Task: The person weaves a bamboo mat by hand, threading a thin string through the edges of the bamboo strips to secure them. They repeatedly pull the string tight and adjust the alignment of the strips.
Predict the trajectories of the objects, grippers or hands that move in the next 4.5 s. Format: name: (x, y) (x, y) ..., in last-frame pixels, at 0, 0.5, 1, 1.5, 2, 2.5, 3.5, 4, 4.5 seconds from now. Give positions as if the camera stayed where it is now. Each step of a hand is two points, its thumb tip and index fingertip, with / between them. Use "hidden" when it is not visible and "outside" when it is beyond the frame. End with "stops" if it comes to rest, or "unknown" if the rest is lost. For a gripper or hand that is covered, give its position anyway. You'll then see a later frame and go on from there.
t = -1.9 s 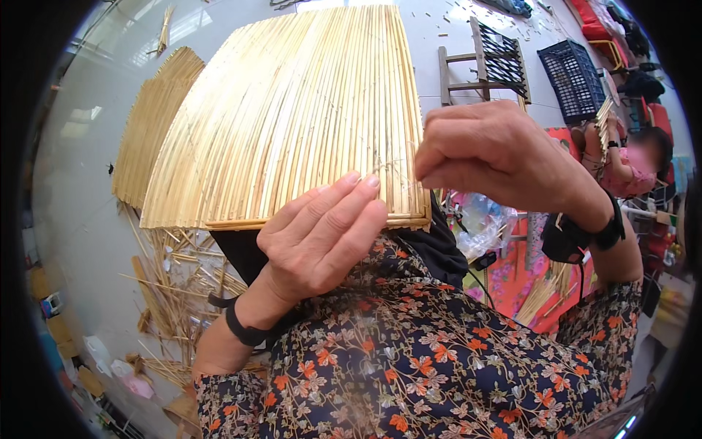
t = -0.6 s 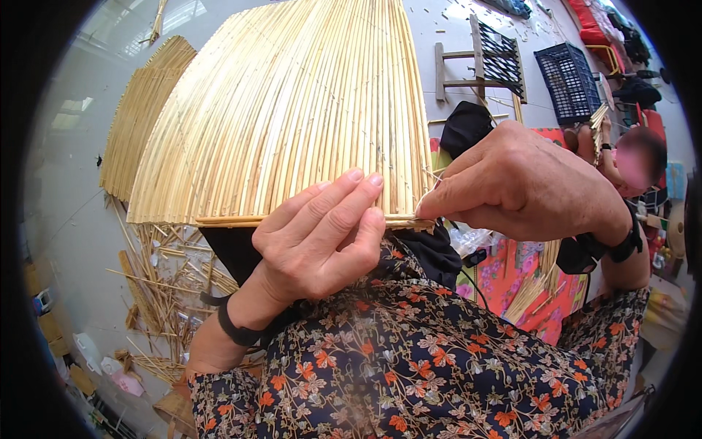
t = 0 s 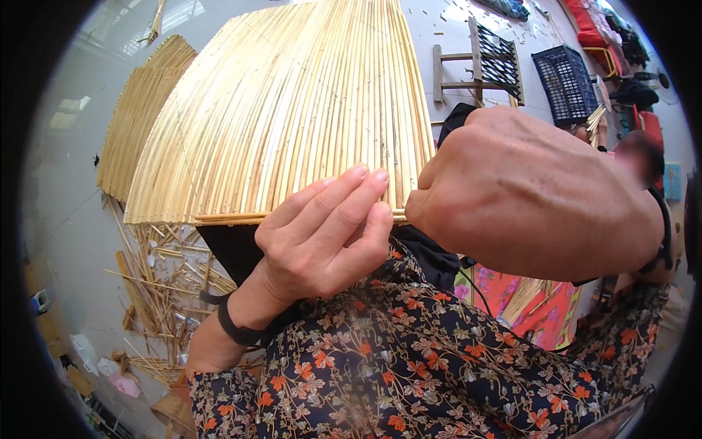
woven bamboo mat: (302, 115) (272, 91) (236, 61) (240, 63) (251, 72) (249, 77) (253, 81) (277, 82) (348, 125)
needle with thin white string: (394, 141) (347, 69) (296, 5) (285, 17) (291, 38) hidden hidden (343, 95) (405, 189)
left hand: (372, 212)/(371, 220) (367, 169)/(354, 149) (276, 54)/(263, 38) (263, 73)/(254, 49) (279, 79)/(276, 57) (280, 85)/(279, 62) (288, 82)/(282, 62) (326, 76)/(298, 54) (402, 226)/(414, 209)
right hand: (463, 225)/(479, 211) (426, 113)/(440, 107) outside/(293, 8) (275, 0)/(282, 17) (288, 32)/(291, 31) (301, 43)/(290, 37) (316, 82)/(221, 38) (424, 151)/(412, 129) (424, 231)/(417, 205)

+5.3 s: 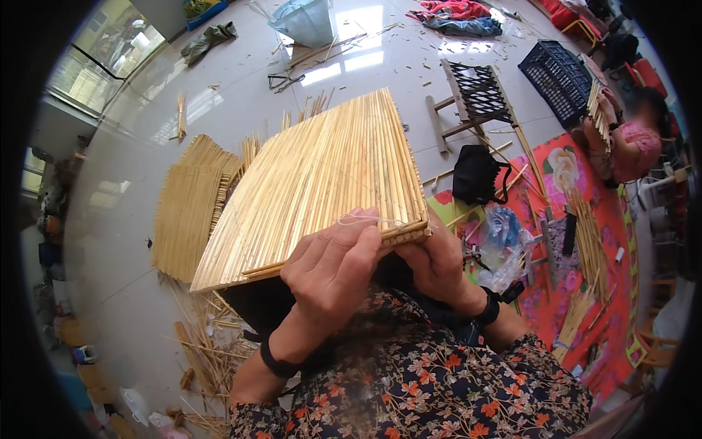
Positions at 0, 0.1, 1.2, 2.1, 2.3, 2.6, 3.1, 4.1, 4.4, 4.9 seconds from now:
woven bamboo mat: (320, 176) (319, 175) (317, 176) (328, 184) (322, 183) (314, 190) (313, 197) (316, 197) (317, 192) (308, 170)
needle with thin white string: (371, 219) (370, 221) (431, 245) hidden hidden hidden hidden hidden hidden (375, 210)
left hand: (374, 241)/(370, 228) (376, 241)/(370, 229) (370, 233)/(359, 221) (389, 252)/(389, 248) (392, 256)/(392, 250) (397, 276)/(391, 256) (338, 279)/(335, 262) (354, 269)/(347, 269) (342, 256)/(343, 250) (321, 221)/(320, 197)
right hand: (392, 240)/(387, 219) (392, 240)/(387, 217) (459, 259)/(474, 242) (438, 247)/(420, 242) (412, 243)/(401, 249) (414, 247)/(411, 256) (417, 238)/(417, 254) (418, 241)/(414, 250) (409, 227)/(410, 251) (385, 186)/(391, 218)

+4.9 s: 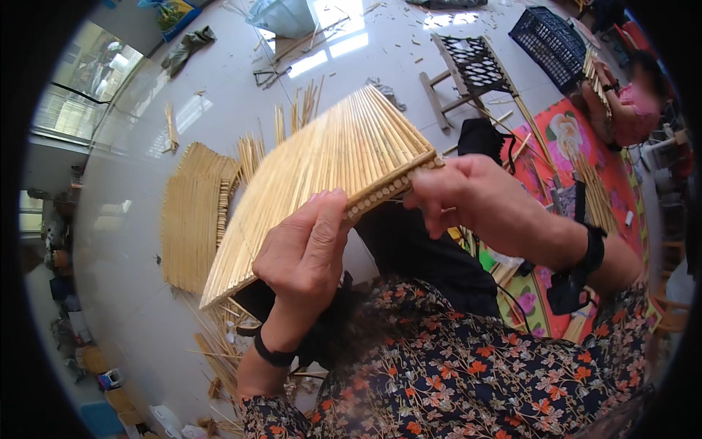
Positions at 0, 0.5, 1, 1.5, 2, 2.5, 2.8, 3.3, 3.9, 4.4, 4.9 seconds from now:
woven bamboo mat: (318, 165) (299, 158) (293, 143) (293, 140) (292, 146) (327, 180) (333, 186) (328, 189) (337, 190) (332, 193) (332, 195)
needle with thin white string: (397, 202) (397, 162) (327, 130) (327, 125) (333, 129) hidden hidden hidden hidden hidden hidden
left hand: (338, 217)/(336, 193) (291, 183)/(276, 149) (268, 174)/(255, 142) (269, 171)/(254, 139) (273, 180)/(261, 147) (335, 257)/(342, 239) (344, 274)/(353, 259) (343, 273)/(352, 256) (359, 279)/(369, 258) (358, 278)/(368, 259) (365, 279)/(375, 260)
right hand: (407, 175)/(414, 207) (432, 173)/(421, 158) (350, 149)/(340, 141) (353, 139)/(339, 128) (360, 146)/(341, 134) (431, 240)/(429, 249) (442, 249)/(434, 259) (438, 253)/(421, 261) (440, 250)/(420, 257) (437, 252)/(423, 261) (445, 249)/(427, 257)

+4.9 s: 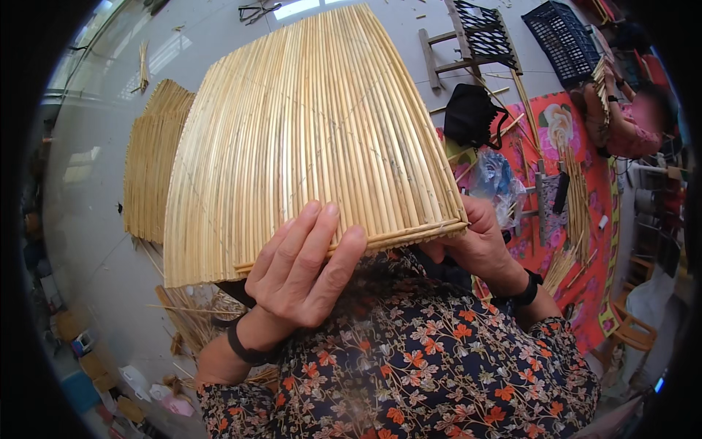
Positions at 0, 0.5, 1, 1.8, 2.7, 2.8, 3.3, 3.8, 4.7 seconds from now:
woven bamboo mat: (309, 140) (308, 140) (302, 145) (291, 140) (282, 153) (279, 152) (248, 158) (271, 155) (275, 158)
needle with thin white string: hidden hidden hidden hidden hidden hidden hidden (345, 253) (395, 240)
left hand: (341, 245)/(355, 224) (339, 241)/(355, 223) (352, 245)/(363, 220) (347, 245)/(359, 225) (335, 240)/(345, 222) (332, 240)/(340, 223) (342, 240)/(343, 228) (329, 239)/(335, 225) (320, 242)/(327, 226)
right hand: (435, 219)/(413, 224) (429, 234)/(413, 210) (425, 219)/(409, 177) (472, 195)/(476, 169) (357, 208)/(365, 189) (391, 248)/(388, 230) (374, 230)/(373, 225) (278, 158)/(296, 178) (417, 244)/(403, 233)

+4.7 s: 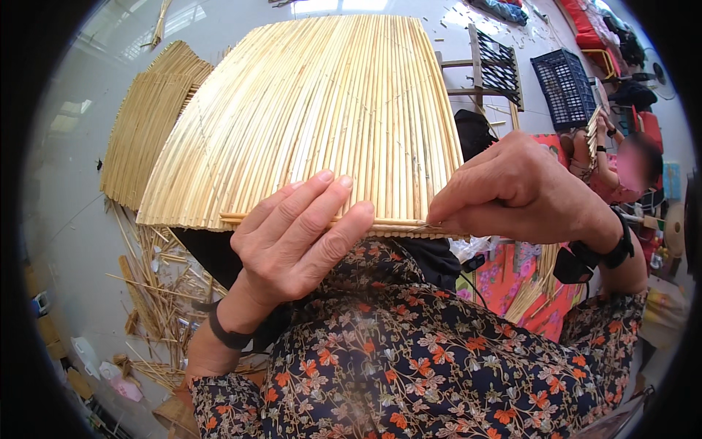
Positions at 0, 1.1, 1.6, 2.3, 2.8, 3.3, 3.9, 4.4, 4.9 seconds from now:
woven bamboo mat: (318, 123) (313, 127) (329, 81) (290, 52) (294, 51) (290, 51) (293, 85) (345, 102) (352, 104)
needle with thin white string: (430, 224) (417, 229) (393, 59) (344, 21) (332, 46) (322, 67) (379, 125) (450, 140) (441, 153)
left hand: (343, 220)/(358, 202) (351, 226)/(361, 209) (323, 101)/(325, 68) (297, 61)/(305, 35) (298, 57)/(303, 30) (302, 60)/(305, 31) (342, 124)/(347, 84) (372, 184)/(394, 148) (380, 180)/(398, 147)
right hand: (450, 230)/(439, 218) (451, 226)/(429, 218) (398, 32)/(389, 53) (343, 9)/(346, 20) (339, 3)/(343, 10) (342, 60)/(281, 15) (412, 154)/(399, 133) (410, 189)/(411, 176) (398, 198)/(398, 186)

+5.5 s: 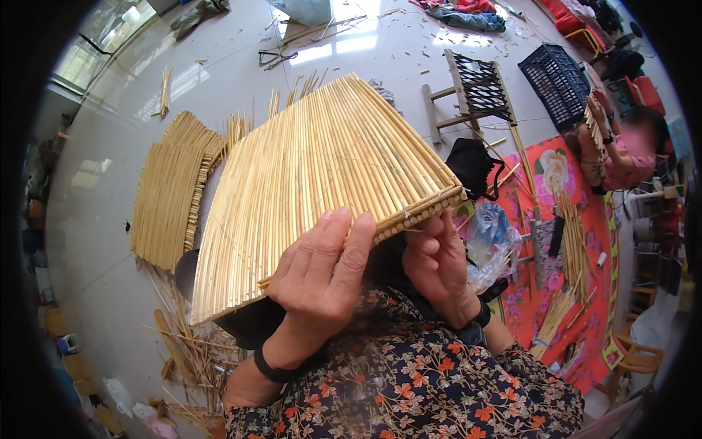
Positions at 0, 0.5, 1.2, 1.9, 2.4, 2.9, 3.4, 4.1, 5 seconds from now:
woven bamboo mat: (314, 178) (312, 171) (293, 130) (290, 129) (292, 130) (287, 148) (301, 156) (318, 185) (318, 194)
needle with thin white string: (412, 228) (408, 224) (319, 145) (319, 145) (319, 146) (328, 156) (362, 204) hidden hidden
left hand: (350, 243)/(361, 215) (339, 218)/(339, 186) (283, 151)/(270, 118) (283, 151)/(268, 117) (286, 152)/(271, 117) (292, 162)/(277, 129) (319, 207)/(312, 173) (354, 258)/(347, 247) (356, 268)/(352, 260)
right hand: (447, 203)/(422, 198) (446, 218)/(442, 217) (337, 152)/(342, 150) (350, 154)/(334, 143) (348, 155)/(333, 143) (357, 162)/(343, 157) (380, 207)/(369, 200) (414, 250)/(408, 239) (409, 261)/(404, 244)

